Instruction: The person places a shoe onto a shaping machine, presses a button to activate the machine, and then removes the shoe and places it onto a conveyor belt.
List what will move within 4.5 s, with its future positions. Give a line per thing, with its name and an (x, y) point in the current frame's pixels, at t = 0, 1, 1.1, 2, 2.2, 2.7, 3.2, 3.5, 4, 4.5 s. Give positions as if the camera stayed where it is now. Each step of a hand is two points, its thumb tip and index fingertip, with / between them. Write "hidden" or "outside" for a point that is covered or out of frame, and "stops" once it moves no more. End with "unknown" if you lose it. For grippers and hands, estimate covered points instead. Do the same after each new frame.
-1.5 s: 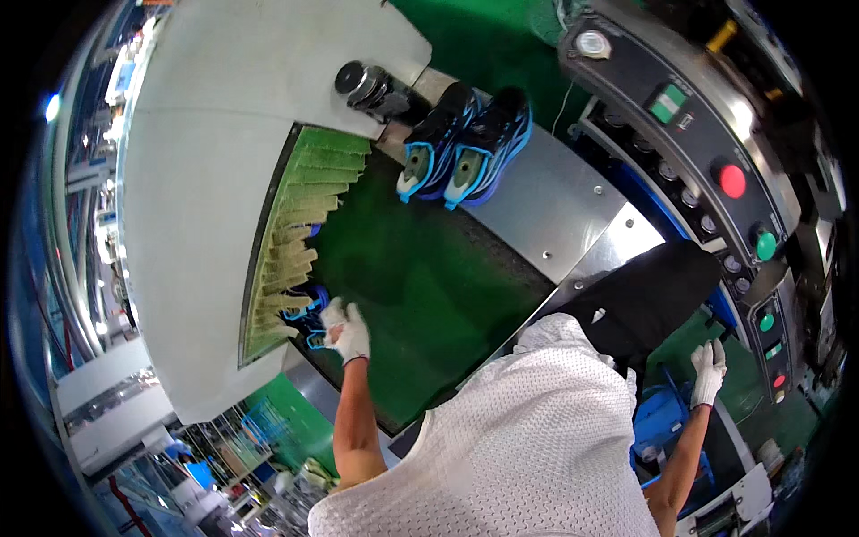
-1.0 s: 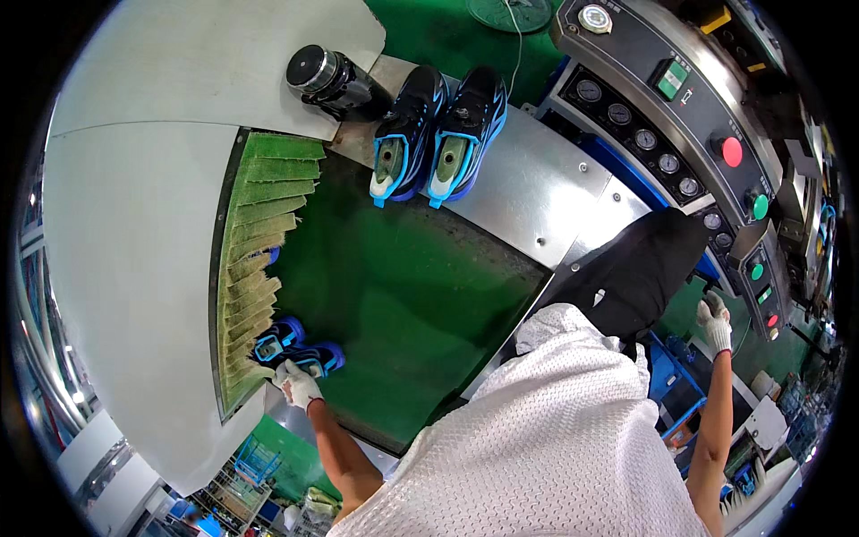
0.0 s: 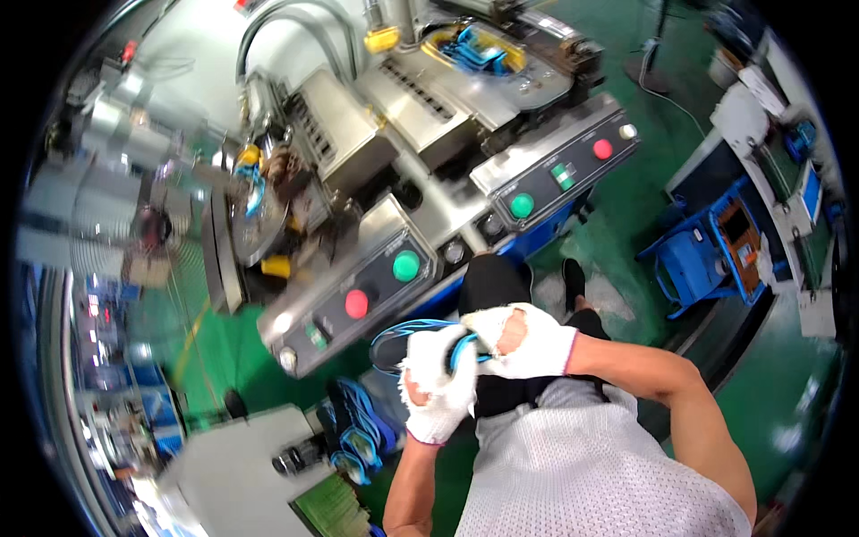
black and blue sneaker: (419, 346) (623, 274) (628, 269) (481, 53) (478, 59) (476, 29) stops
black and blue sneaker: (476, 52) (485, 48) (490, 35) (487, 301) (478, 301) (484, 318) (558, 304) (773, 289) (824, 239) hidden
left hand: (468, 353)/(460, 333) (459, 24)/(455, 16) (460, 14)/(456, 4) (481, 352)/(494, 337) (470, 346)/(489, 336) (490, 348)/(501, 324) (550, 314)/(558, 291) (727, 344)/(764, 317) (603, 346)/(615, 308) (576, 347)/(575, 318)
right hand: (473, 368)/(474, 336) (628, 320)/(627, 316) (633, 312)/(631, 316) (471, 51)/(492, 39) (470, 60)/(486, 45) (489, 204)/(497, 148) (583, 337)/(611, 275) (705, 339)/(732, 314) (817, 239)/(818, 257) (779, 262)/(788, 258)

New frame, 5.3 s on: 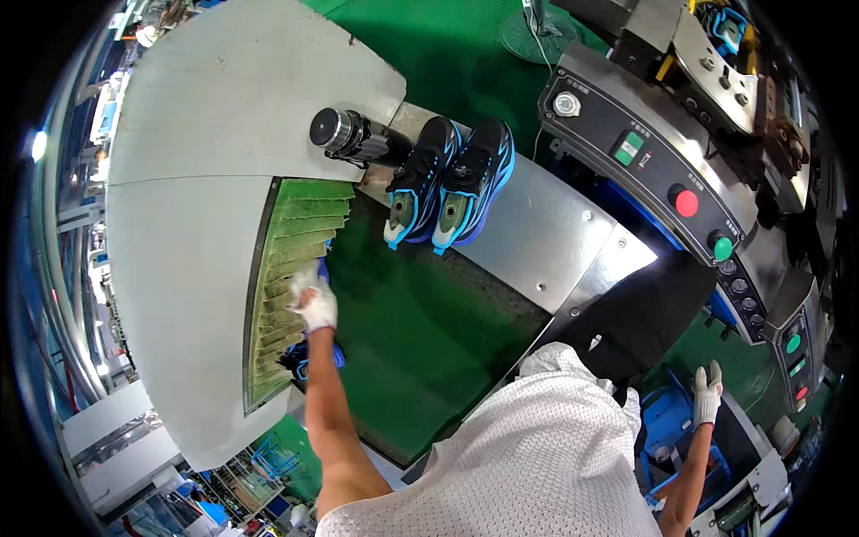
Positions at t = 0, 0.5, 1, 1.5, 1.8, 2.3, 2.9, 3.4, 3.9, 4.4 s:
black and blue sneaker: (322, 270) (354, 281) (405, 292) (617, 271) (690, 336) (692, 366) (749, 311) (729, 25) (719, 33) (726, 28)
black and blue sneaker: (726, 30) (726, 30) (726, 30) (726, 30) (726, 30) (691, 19) (592, 140) (513, 224) (522, 211) (522, 226)
left hand: (318, 281)/(310, 268) (353, 276)/(325, 281) (391, 287)/(385, 282) (649, 317)/(664, 298) unknown
right hand: (701, 368)/(712, 359) (700, 385)/(710, 375) (642, 339)/(660, 301) (622, 338)/(643, 296) (687, 380)/(696, 335) (679, 412)/(686, 380) (730, 359)/(731, 338) (731, 14)/(736, 17) (710, 14)/(723, 24) (672, 251)/(705, 216)

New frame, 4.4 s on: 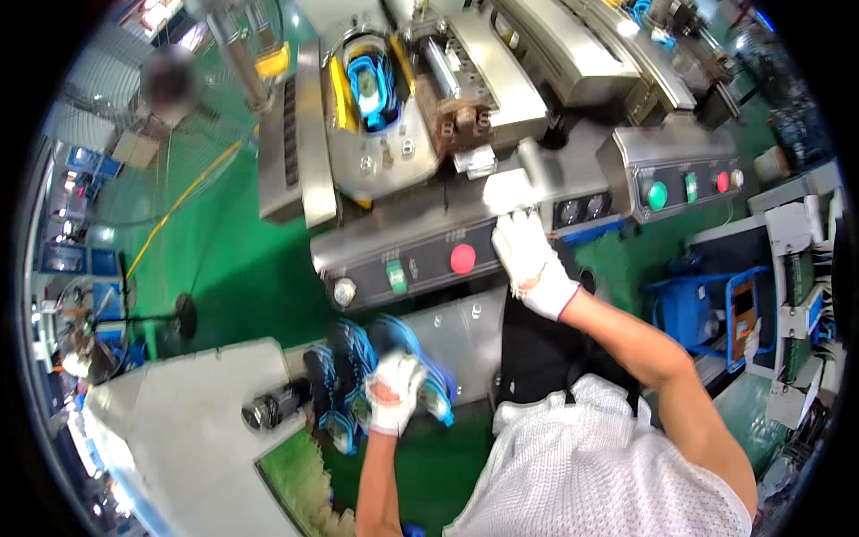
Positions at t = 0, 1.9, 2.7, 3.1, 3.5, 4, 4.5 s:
black and blue sneaker: (411, 368) hidden hidden hidden hidden (822, 265) (822, 265)
black and blue sneaker: hidden hidden outside outside (420, 450) (472, 390) (660, 313)
left hand: (419, 378)/(412, 367) (595, 347)/(596, 343) outside outside (415, 463)/(400, 464) (461, 404)/(456, 395) (660, 111)/(650, 68)
right hand: (505, 278)/(495, 234) (776, 283)/(780, 280) (609, 245)/(607, 222) (596, 261)/(589, 235) (569, 317)/(555, 282) (474, 402)/(470, 380) (664, 339)/(658, 316)

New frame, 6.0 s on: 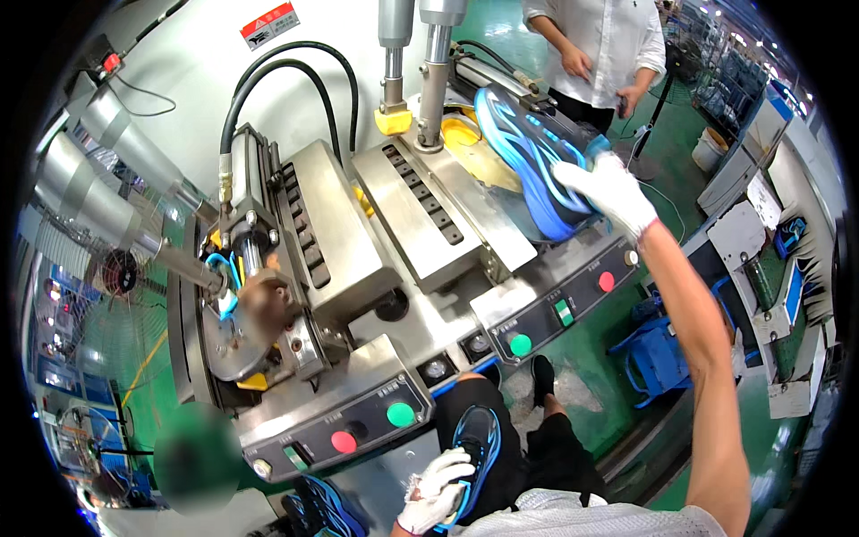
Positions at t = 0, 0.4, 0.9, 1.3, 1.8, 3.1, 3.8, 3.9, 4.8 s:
black and blue sneaker: (470, 459) (462, 452) (459, 458) (464, 461) (465, 457) (451, 447) (473, 447) (471, 447) (482, 451)
black and blue sneaker: (540, 164) (485, 151) (506, 115) stops
left hand: (459, 489)/(473, 473) (450, 488)/(457, 473) (445, 482)/(456, 467) (454, 476)/(464, 460) (451, 470)/(463, 453) (436, 480)/(436, 462) (467, 480)/(464, 455) (463, 478)/(460, 455) (464, 462)/(467, 438)
right hand: (557, 175)/(579, 167) (481, 160)/(499, 149) (509, 286)/(524, 238) (480, 390)/(503, 345) (486, 367)/(507, 326) (402, 482)/(399, 457) (427, 469)/(416, 454) (426, 471)/(415, 455) (477, 482)/(480, 439)

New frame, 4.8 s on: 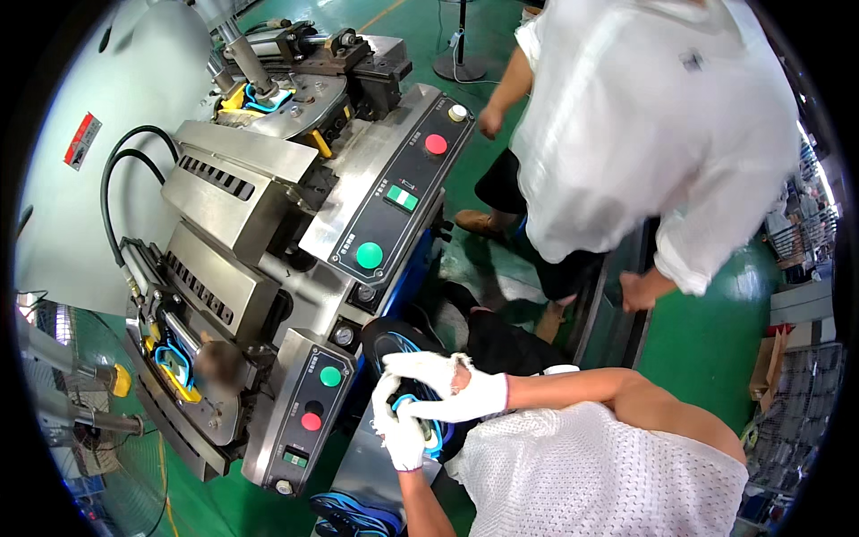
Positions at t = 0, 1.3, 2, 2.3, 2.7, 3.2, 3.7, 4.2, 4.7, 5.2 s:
black and blue sneaker: (409, 383) (691, 245) (701, 109) hidden hidden hidden hidden hidden hidden hidden
black and blue sneaker: hidden hidden hidden hidden outside outside outside outside (436, 517) (380, 490)
left hand: (405, 401)/(393, 379) (614, 347)/(643, 312) (526, 347)/(521, 325) (505, 343)/(498, 327) (442, 417)/(434, 411) outside outside outside (443, 521)/(443, 526) (322, 491)/(294, 485)
right hand: (412, 411)/(390, 371) (668, 281)/(664, 259) (703, 125)/(719, 136) unknown

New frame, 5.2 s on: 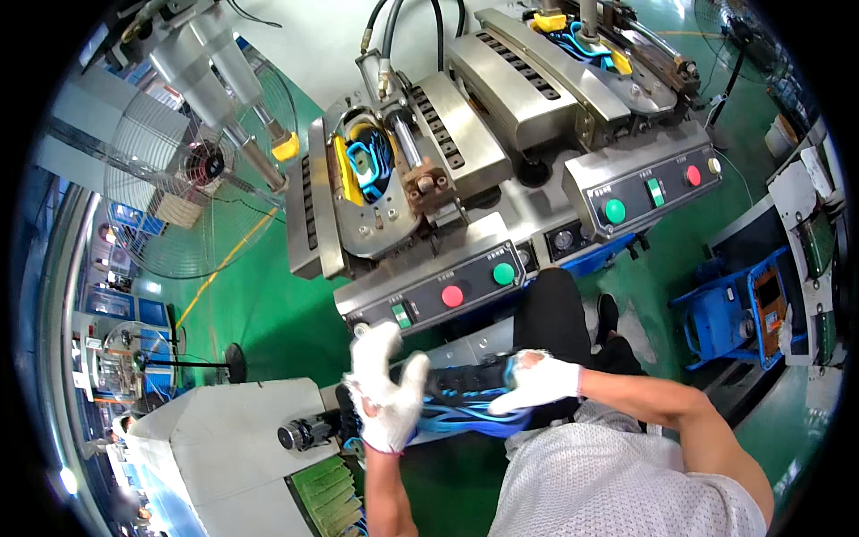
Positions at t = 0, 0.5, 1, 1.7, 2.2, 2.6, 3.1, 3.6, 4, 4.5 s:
black and blue sneaker: (369, 161) (358, 173) (314, 161) (423, 402) (427, 403) (422, 400) (438, 403) (654, 329) (771, 296) (832, 229)
black and blue sneaker: (456, 400) (600, 321) (598, 300) (346, 164) (380, 158) (350, 153) (350, 153) (350, 153) hidden hidden
left hand: (414, 358)/(397, 332) (371, 152)/(332, 149) (305, 162)/(269, 161) (439, 428)/(412, 420) (440, 425)/(416, 418) (447, 414)/(412, 408) (434, 398)/(428, 394) (696, 328)/(700, 312) (720, 370)/(751, 334) (626, 356)/(630, 328)
right hand: (497, 412)/(511, 383) (614, 376)/(599, 335) (626, 354)/(619, 302) (351, 155)/(354, 145) (370, 148)/(379, 137) (399, 312)/(384, 246) (516, 370)/(500, 306) (636, 398)/(673, 327) (762, 329)/(767, 322) (822, 214)/(828, 239)

